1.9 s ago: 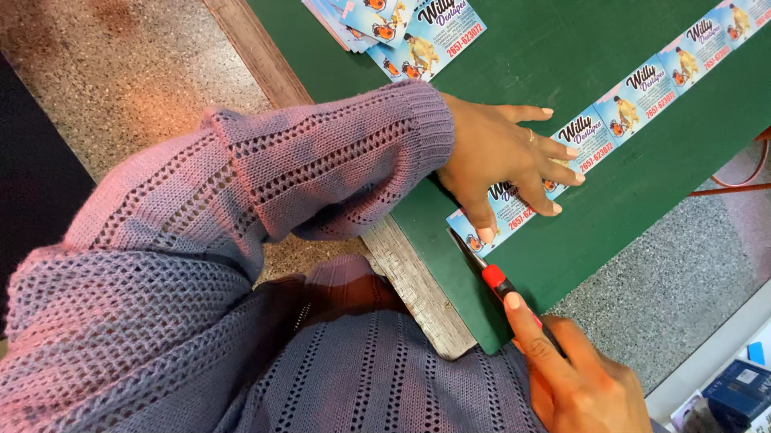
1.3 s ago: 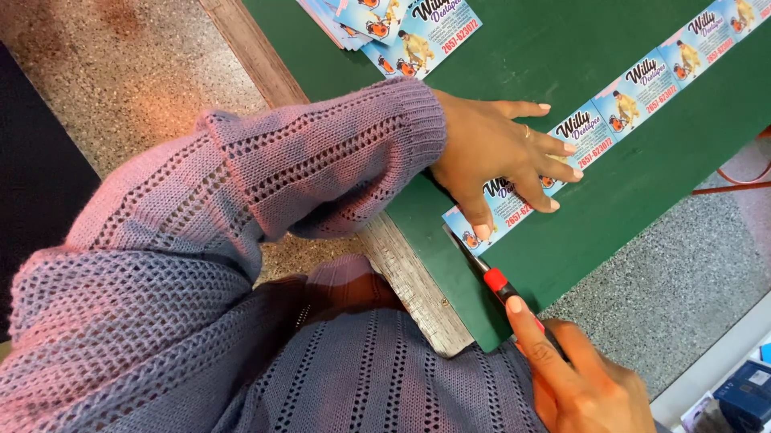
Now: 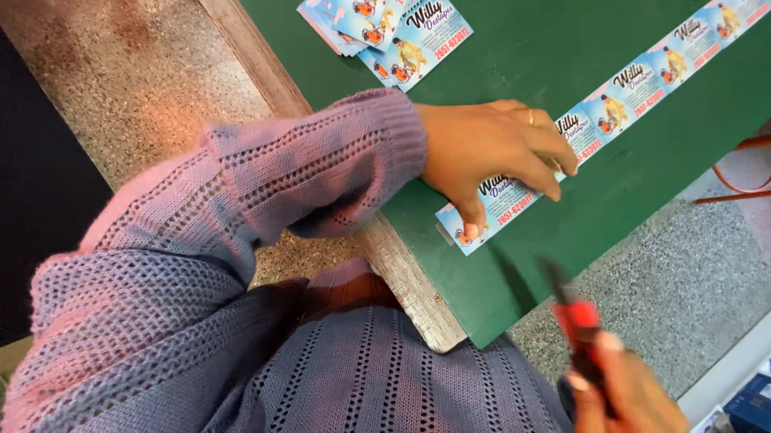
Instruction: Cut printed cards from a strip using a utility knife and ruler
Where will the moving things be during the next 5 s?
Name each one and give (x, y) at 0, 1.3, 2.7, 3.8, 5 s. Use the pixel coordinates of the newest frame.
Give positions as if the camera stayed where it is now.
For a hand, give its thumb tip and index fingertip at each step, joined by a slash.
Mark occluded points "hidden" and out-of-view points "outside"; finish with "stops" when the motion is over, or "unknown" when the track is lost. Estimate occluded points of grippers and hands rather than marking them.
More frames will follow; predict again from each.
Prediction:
red and black utility knife: (583, 337) (672, 312) (578, 220) (573, 223) (586, 244)
left hand: (467, 240)/(550, 200) (425, 246)/(427, 234) (498, 215)/(556, 161) (495, 214)/(557, 160) (494, 209)/(558, 156)
right hand: (582, 370)/(607, 332) (661, 348)/(682, 307) (597, 260)/(588, 207) (593, 271)/(584, 217) (607, 291)/(600, 242)

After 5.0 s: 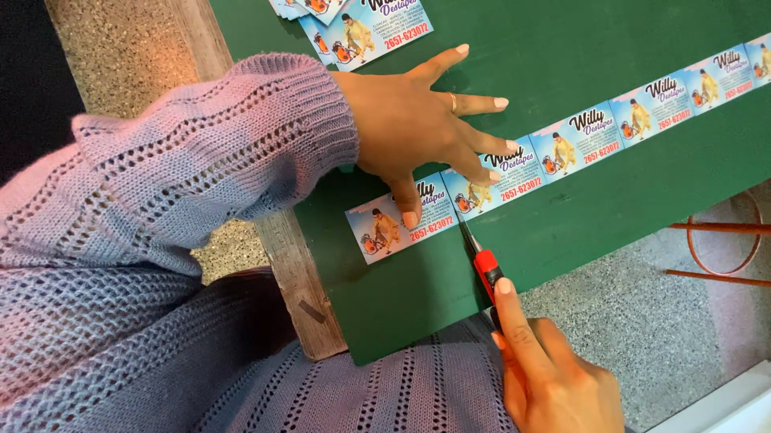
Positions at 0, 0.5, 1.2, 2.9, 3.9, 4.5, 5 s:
red and black utility knife: (495, 284) (679, 323) (559, 235) (514, 231) stops
single printed card: hidden (399, 215) (393, 317) (434, 332) outside outside outside
left hand: (407, 224)/(488, 186) (407, 233)/(502, 167) (400, 363)/(411, 343) (391, 351)/(445, 348) unknown
right hand: (503, 337)/(506, 284) (657, 378)/(735, 325) (575, 255)/(584, 220) (566, 374)/(525, 349) outside outside outside

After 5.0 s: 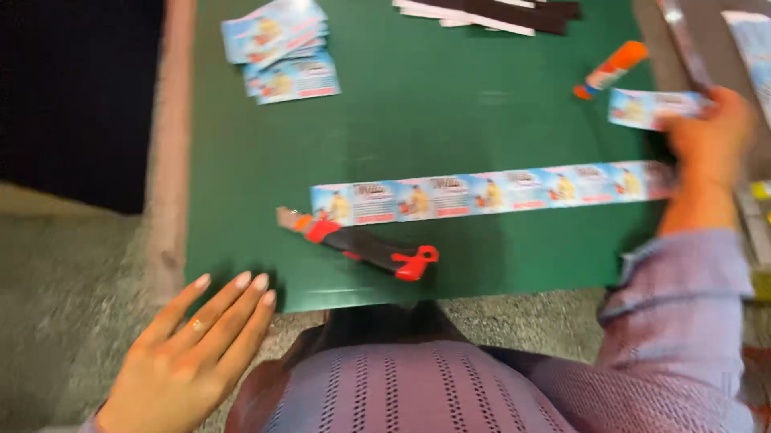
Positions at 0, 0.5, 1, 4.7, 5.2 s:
red and black utility knife: (361, 245) (391, 230) (422, 214) (536, 167) (536, 167)
long steel ruler: (683, 46) (683, 46) (683, 46) (346, 154) (229, 238)
single printed card: (657, 111) (239, 260) (217, 234) (264, 228) (264, 228)
left hand: (248, 329)/(269, 297) (203, 327)/(194, 296) (261, 321)/(247, 265) (88, 282)/(81, 252) (294, 239)/(247, 192)
right hand: (658, 123)/(706, 90) (285, 245)/(244, 195) (439, 235)/(428, 207) (490, 295)/(504, 310) (362, 374)/(346, 363)

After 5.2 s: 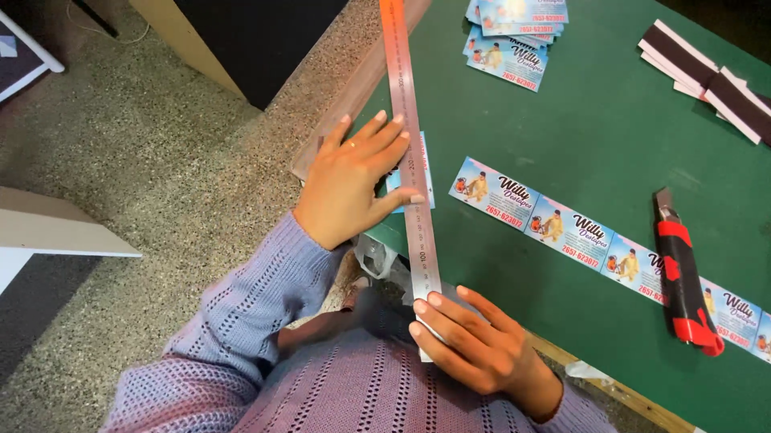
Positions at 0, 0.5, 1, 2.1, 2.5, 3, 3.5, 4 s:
red and black utility knife: (682, 274) (682, 274) (682, 274) (682, 274) (682, 274) (509, 203) (447, 178) (439, 185)
long steel ruler: (411, 162) (416, 161) (420, 164) (420, 167) (413, 169) (418, 149) (415, 153) (414, 155)
left hand: (423, 199)/(411, 138) (423, 192)/(413, 149) (401, 174)/(415, 147) (400, 177)/(414, 148) (413, 191)/(411, 151) (423, 223)/(415, 144) (428, 229)/(415, 141) (428, 232)/(414, 143)
right hand: (425, 345)/(414, 328) (435, 328)/(432, 316) (439, 330)/(433, 315) (444, 333)/(432, 315) (662, 292)/(733, 268) (495, 237)/(528, 178) (449, 216)/(464, 160) (439, 219)/(448, 165)

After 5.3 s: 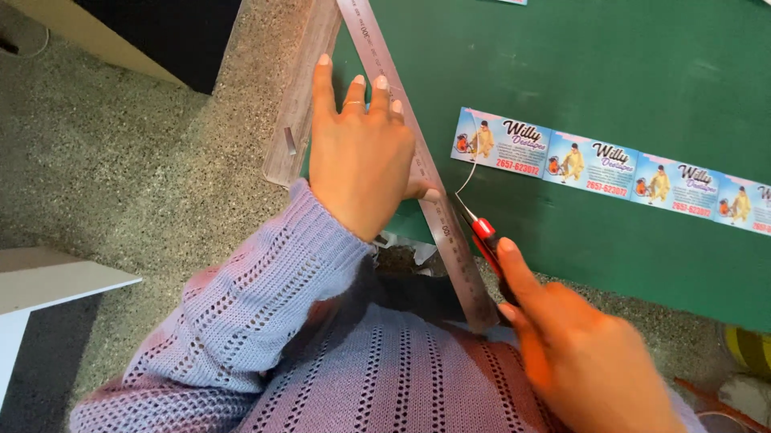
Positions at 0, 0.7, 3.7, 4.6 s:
red and black utility knife: (499, 257) (743, 274) stops
long steel ruler: (412, 138) (403, 128) (376, 104) (390, 139)
single printed card: hidden (381, 151) outside outside
left hand: (436, 201)/(392, 117) (398, 239)/(382, 171) (488, 311)/(460, 271) (454, 272)/(467, 266)
right hand: (512, 318)/(507, 250) (611, 268)/(611, 231) outside (726, 283)/(770, 256)

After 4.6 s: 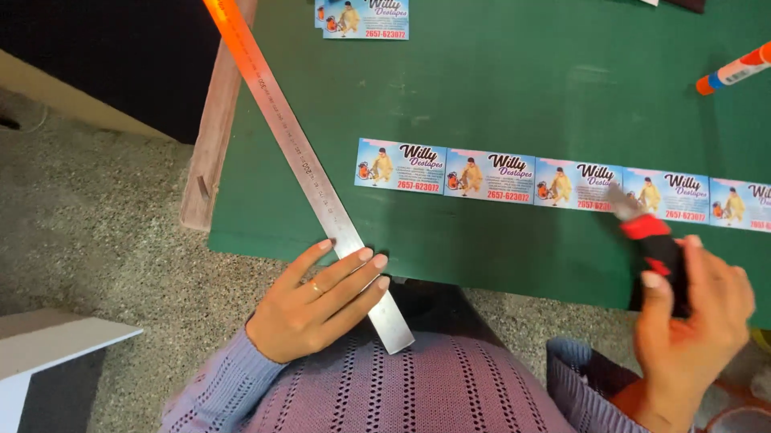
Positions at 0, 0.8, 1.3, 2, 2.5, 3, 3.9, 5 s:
red and black utility knife: (660, 259) outside (745, 304) (460, 217) (449, 207) (444, 206) (447, 222) (450, 245)
long steel ruler: (308, 168) (295, 170) (274, 170) (260, 102) stops
left hand: (367, 291)/(380, 283) (351, 289)/(369, 282) (281, 269)/(329, 261) (402, 250)/(433, 182) (402, 258)/(434, 177) (402, 265)/(433, 174) (399, 270)/(433, 167) (399, 270)/(433, 171)
right hand: (653, 271)/(690, 239) outside (746, 324)/(742, 290) (453, 263)/(483, 215) (440, 261)/(469, 212) (431, 270)/(458, 218) (438, 283)/(464, 232) (443, 309)/(469, 259)

